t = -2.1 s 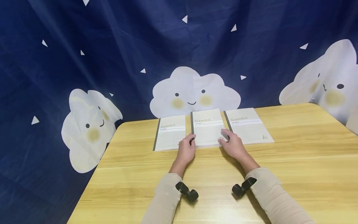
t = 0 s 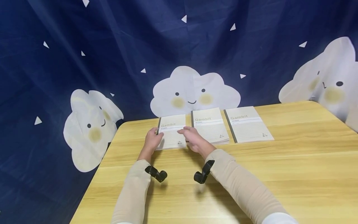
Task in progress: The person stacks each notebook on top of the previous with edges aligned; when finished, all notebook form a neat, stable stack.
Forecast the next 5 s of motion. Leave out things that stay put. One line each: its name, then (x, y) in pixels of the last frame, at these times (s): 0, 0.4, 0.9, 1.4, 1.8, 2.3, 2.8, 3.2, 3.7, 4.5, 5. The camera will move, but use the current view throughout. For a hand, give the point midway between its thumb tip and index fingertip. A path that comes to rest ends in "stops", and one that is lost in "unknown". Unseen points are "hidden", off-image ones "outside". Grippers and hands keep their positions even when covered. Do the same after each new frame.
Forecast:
white Gambit notebook: (172, 132) (171, 132) (169, 132) (168, 133) (166, 134) (165, 133) (166, 131) (168, 128) (176, 124) (198, 123) (207, 122)
left hand: (159, 130) (156, 131) (153, 132) (151, 132) (149, 132) (149, 136) (149, 136) (151, 134) (159, 131) (181, 130) (191, 129)
right hand: (179, 130) (179, 131) (178, 131) (176, 132) (179, 130) (176, 134) (179, 133) (180, 130) (190, 128) (213, 127) (223, 128)

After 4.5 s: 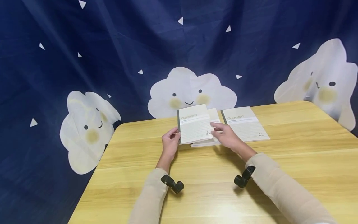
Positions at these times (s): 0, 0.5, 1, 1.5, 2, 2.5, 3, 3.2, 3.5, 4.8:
white Gambit notebook: (195, 123) (204, 123) (206, 124) stops
left hand: (178, 131) (188, 130) (192, 133) (192, 134) (193, 135) (193, 135) (194, 133) (199, 131) (213, 129) (235, 126)
right hand: (210, 128) (220, 128) (222, 129) (221, 130) (221, 131) (221, 136) (225, 129) (230, 128) (239, 125) (261, 123)

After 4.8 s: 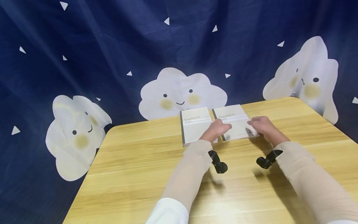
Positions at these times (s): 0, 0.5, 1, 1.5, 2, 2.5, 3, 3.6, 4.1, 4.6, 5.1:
white Gambit notebook: (235, 122) (235, 121) (235, 121) (235, 121) (236, 121) (236, 120) (235, 119) (233, 119) (227, 119) (215, 120) (201, 122)
left hand: (226, 125) (226, 122) (226, 121) (225, 120) (227, 119) (222, 119) (220, 122) (218, 122) (212, 124) (199, 128) (185, 131)
right hand: (250, 121) (251, 120) (250, 119) (250, 119) (249, 119) (251, 119) (251, 122) (248, 120) (243, 120) (231, 121) (215, 124)

